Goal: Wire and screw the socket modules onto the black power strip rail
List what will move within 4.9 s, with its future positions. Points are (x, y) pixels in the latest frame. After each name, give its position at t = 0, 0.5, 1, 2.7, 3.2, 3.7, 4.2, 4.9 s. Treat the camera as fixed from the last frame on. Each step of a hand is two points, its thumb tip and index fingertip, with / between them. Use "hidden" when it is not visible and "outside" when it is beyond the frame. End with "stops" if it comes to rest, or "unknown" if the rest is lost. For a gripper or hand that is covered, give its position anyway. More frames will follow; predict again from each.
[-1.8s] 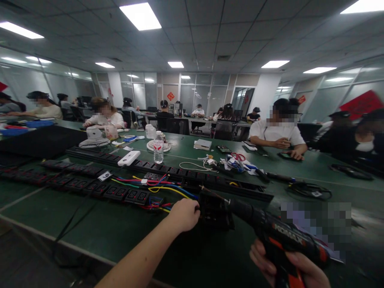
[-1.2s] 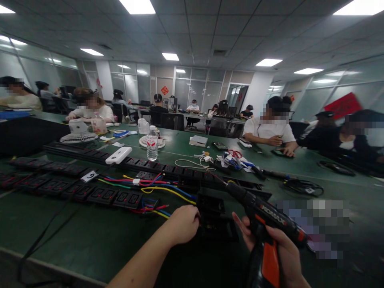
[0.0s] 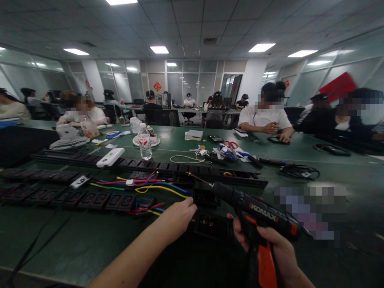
black and orange cordless drill: (260, 218) (256, 219) (253, 218) hidden (244, 198) stops
row of wired black socket modules: (65, 198) (67, 198) (73, 197) (67, 196) (70, 195) (74, 198) (75, 192) (64, 190)
black terminal box module: (212, 226) (212, 226) (212, 226) (209, 218) (209, 210) stops
left hand: (189, 214)/(196, 217) (192, 215)/(195, 220) (195, 211)/(186, 221) (185, 215)/(185, 215) (188, 209)/(188, 209) (189, 208)/(190, 207) (194, 203)/(192, 208) (161, 192)/(166, 188)

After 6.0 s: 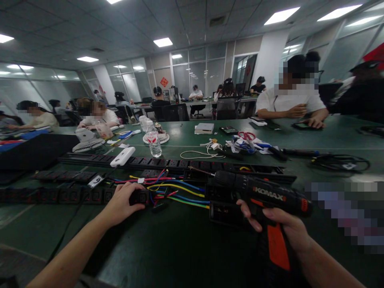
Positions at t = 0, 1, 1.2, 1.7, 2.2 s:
row of wired black socket modules: (78, 196) (90, 191) stops
left hand: (142, 204)/(143, 190) (169, 196)/(171, 187) (198, 202)/(198, 200) (208, 207)/(214, 211) (204, 208)/(212, 210)
right hand: (262, 208)/(244, 202) (263, 209)/(245, 203) (263, 210)/(245, 204) stops

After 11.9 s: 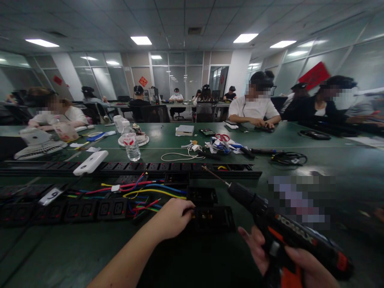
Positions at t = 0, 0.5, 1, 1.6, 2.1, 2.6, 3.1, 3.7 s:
black and orange cordless drill: hidden hidden (241, 201) (237, 192) (239, 193) (238, 193) (236, 191) (233, 184)
row of wired black socket modules: (51, 211) (51, 211) (51, 211) (51, 211) (51, 211) (51, 211) (44, 214) (47, 215)
black terminal box module: (214, 218) (210, 217) (209, 216) (209, 215) (210, 215) (209, 215) (208, 214) (207, 210)
left hand: (192, 212)/(198, 215) (189, 213)/(194, 215) (193, 211)/(193, 217) (189, 207)/(193, 206) (190, 208)/(195, 204) (189, 208)/(195, 205) (189, 206)/(192, 206) (190, 204)/(193, 201)

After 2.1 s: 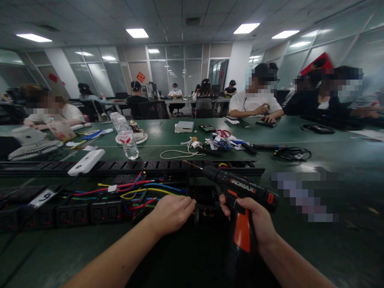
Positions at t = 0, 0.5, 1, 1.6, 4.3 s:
black and orange cordless drill: (242, 193) (241, 193) (239, 191) (235, 183) hidden
row of wired black socket modules: (43, 218) (43, 218) (32, 219) stops
right hand: (237, 199)/(223, 200) (236, 199)/(223, 201) (234, 196)/(222, 199) (230, 183)/(221, 189) unknown

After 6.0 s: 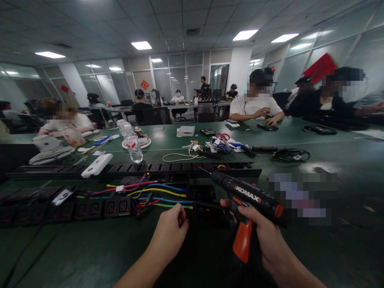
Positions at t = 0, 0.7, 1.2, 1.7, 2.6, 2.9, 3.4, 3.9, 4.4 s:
black and orange cordless drill: (245, 202) (239, 195) (261, 215) (241, 215) (238, 217) (239, 217) (242, 210) (245, 203) (247, 196)
small screw: hidden (182, 205) (175, 196) (168, 190) (168, 192) (168, 193) hidden hidden hidden
left hand: (182, 222)/(183, 221) (185, 215)/(188, 216) (178, 197)/(175, 195) (170, 190)/(167, 190) (168, 192)/(168, 191) (166, 193)/(168, 192) (164, 191)/(165, 184) (186, 203)/(187, 203) (190, 203)/(196, 205)
right hand: (237, 203)/(232, 196) (231, 197)/(222, 193) (251, 214)/(237, 206) (241, 226)/(226, 227) (237, 227)/(221, 239) (237, 227)/(222, 240) (242, 221)/(225, 229) unknown

